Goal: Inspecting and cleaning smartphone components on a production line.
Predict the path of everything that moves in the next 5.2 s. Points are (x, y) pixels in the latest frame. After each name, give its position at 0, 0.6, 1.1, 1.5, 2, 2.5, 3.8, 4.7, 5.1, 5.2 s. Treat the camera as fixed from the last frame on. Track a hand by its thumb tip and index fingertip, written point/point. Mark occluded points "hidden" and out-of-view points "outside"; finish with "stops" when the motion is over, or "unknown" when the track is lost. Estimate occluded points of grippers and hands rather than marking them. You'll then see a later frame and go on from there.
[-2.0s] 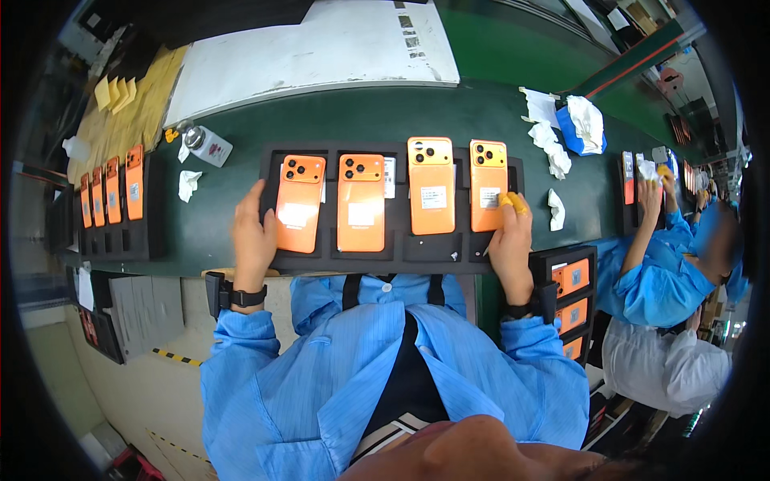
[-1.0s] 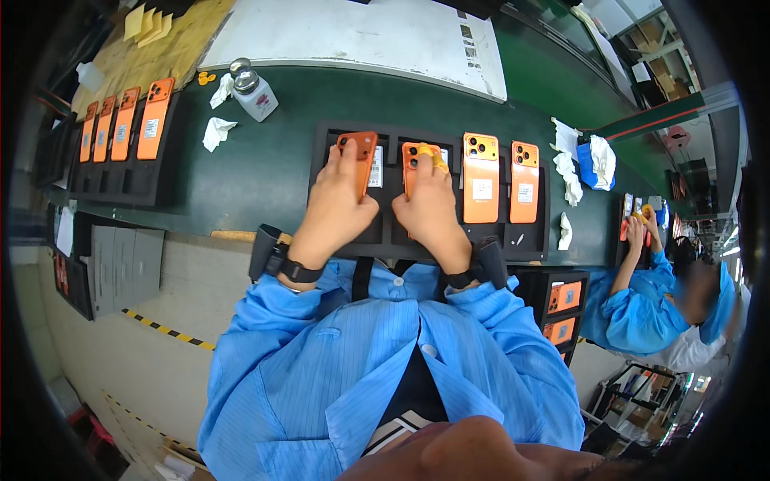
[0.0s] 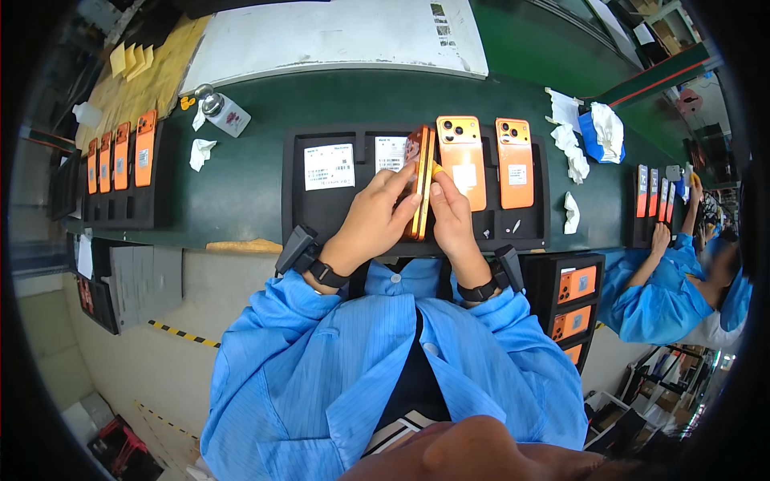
orange smartphone: (417, 180) (407, 184) (410, 181) (405, 185) (408, 179) (412, 173) (405, 176) (405, 183) (403, 180) (404, 172)
orange smartphone: (427, 183) (410, 179) (409, 174) (404, 178) (407, 176) (412, 176) (405, 178) (405, 176) (403, 177) (404, 170)
left hand: (415, 199)/(413, 163) (410, 247)/(401, 167) (399, 239)/(400, 169) (395, 207)/(401, 163) (396, 199)/(400, 152) (394, 195)/(394, 163) (392, 195)/(396, 165) (385, 201)/(397, 159) (385, 193)/(389, 148) (387, 190)/(386, 144)
right hand: (430, 185)/(420, 169) (420, 189)/(416, 168) (420, 185)/(416, 169) (417, 190)/(415, 171) (421, 185)/(417, 160) (423, 188)/(428, 164) (418, 198)/(416, 179) (416, 192)/(414, 164) stops

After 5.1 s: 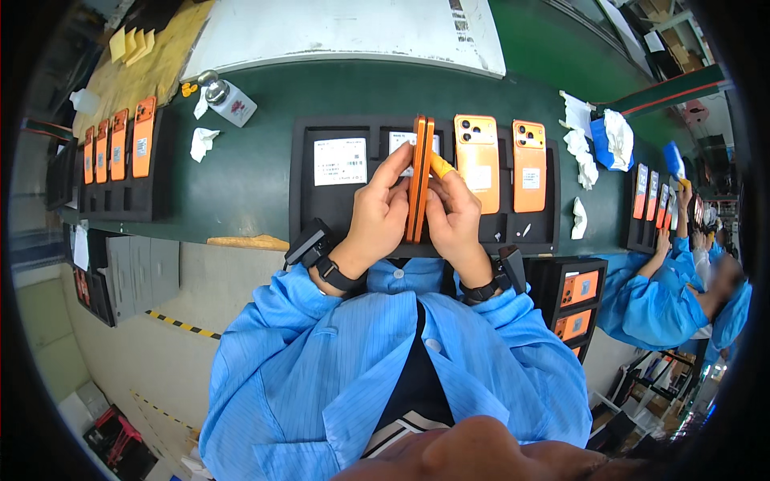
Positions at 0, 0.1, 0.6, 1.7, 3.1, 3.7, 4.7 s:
orange smartphone: (416, 178) (418, 170) (430, 179) (429, 204) (430, 214) (407, 199) (437, 221)
orange smartphone: (426, 179) (428, 172) (441, 181) (442, 206) (443, 217) (426, 202) (450, 231)
white cleaning wipe: (579, 219) (579, 219) (579, 219) (579, 219) (579, 219) (579, 211) (450, 194)
left hand: (399, 191)/(406, 144) (401, 188)/(404, 141) (408, 219)/(416, 177) (423, 240)/(413, 174) (437, 251)/(442, 172) (422, 233)/(424, 158) (438, 238)/(452, 169)
right hand: (431, 188)/(432, 158) (432, 188)/(434, 157) (433, 222)/(446, 183) (436, 245)/(450, 189) (437, 256)/(450, 194) (570, 207)/(582, 201) (468, 216)/(451, 191)

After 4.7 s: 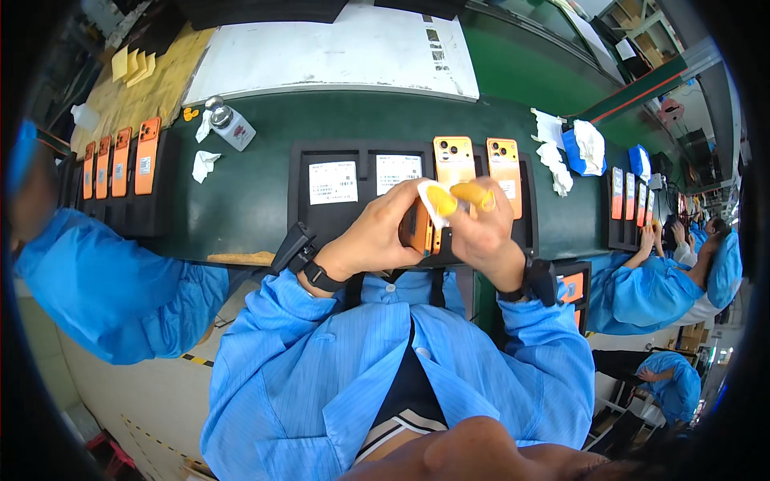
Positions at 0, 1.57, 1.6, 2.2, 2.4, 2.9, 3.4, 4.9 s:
orange smartphone: (423, 228) (406, 214) (412, 215) (341, 181) (317, 178) (322, 183) (326, 179) (319, 170)
orange smartphone: (436, 234) (426, 216) (435, 216) (439, 179) (397, 162) (389, 173) stops
white cleaning wipe: (433, 202) (555, 215) stops
left hand: (425, 245)/(434, 182) (413, 241)/(424, 175) (415, 240)/(428, 177) (344, 208)/(386, 173) (330, 202)/(353, 187) (335, 213)/(356, 201) (322, 197)/(360, 166) (444, 268)/(454, 246)
right hand: (451, 222)/(434, 199) (465, 206)/(472, 191) (442, 210)/(451, 194) (451, 189)/(454, 179) (393, 198)/(393, 177) (406, 224)/(409, 203) (523, 222)/(537, 209) (483, 234)/(487, 226)

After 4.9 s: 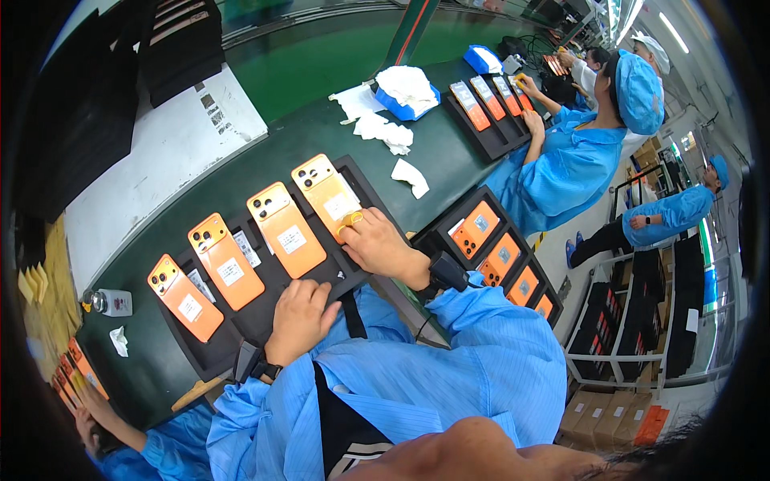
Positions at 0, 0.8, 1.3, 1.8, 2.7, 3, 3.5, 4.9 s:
clear plastic protective films: hidden hidden hidden hidden (185, 253) (201, 259) hidden (266, 275)
left hand: (332, 303)/(325, 280) (329, 309)/(320, 294) (354, 295)/(349, 261) (359, 284)/(356, 243) (216, 266)/(226, 249) (224, 273)/(234, 259) unknown
right hand: (349, 247)/(346, 238) (345, 250)/(340, 246) (345, 239)/(346, 231) (355, 180)/(356, 177) (321, 275)/(310, 263) (307, 275)/(296, 273) (310, 279)/(299, 276) (284, 268)/(266, 260)

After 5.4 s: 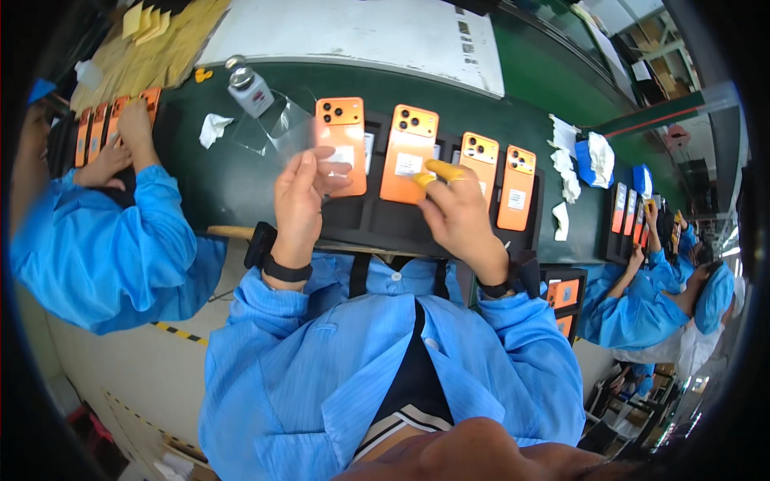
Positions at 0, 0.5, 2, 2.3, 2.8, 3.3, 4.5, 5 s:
white cleaning wipe: (561, 221) (561, 221) (561, 221) (561, 221) (561, 221) (561, 221) (561, 221) (556, 205)
clear plastic protective films: (283, 130) (298, 133) (292, 161) (235, 160) (316, 174) (360, 213) (231, 216) (246, 219)
left hand: (311, 154)/(334, 151) (323, 161)/(343, 162) (317, 180)/(328, 164) (269, 172)/(274, 158) (310, 197)/(313, 186) (335, 210)/(337, 195) (220, 224)/(188, 218) (376, 212)/(377, 188)
right hand: (425, 201)/(420, 183) (408, 209)/(396, 197) (376, 194)/(376, 172) (338, 205)/(330, 199) (346, 178)/(346, 173) (430, 61)/(423, 61) (538, 223)/(541, 217) (554, 214)/(561, 208)

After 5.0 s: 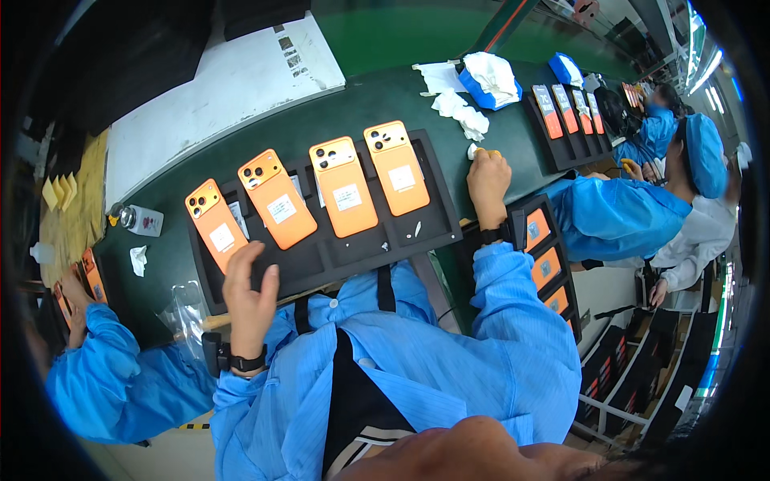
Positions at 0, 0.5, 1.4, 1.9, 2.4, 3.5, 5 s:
white cleaning wipe: (473, 152) (393, 209) (342, 238) (335, 230) (352, 222) (330, 225) (392, 160)
left hand: (269, 270)/(257, 249) (359, 225)/(364, 212) (324, 240)/(326, 225) (317, 234)/(313, 214) (317, 238)/(312, 208) (318, 225)/(316, 211) (420, 256)/(414, 210)
right hand: (475, 162)/(478, 152) (410, 196)/(397, 178) (351, 212)/(349, 208) (350, 217)/(346, 218) (359, 211)/(352, 206) (334, 234)/(330, 233) (402, 171)/(398, 165)

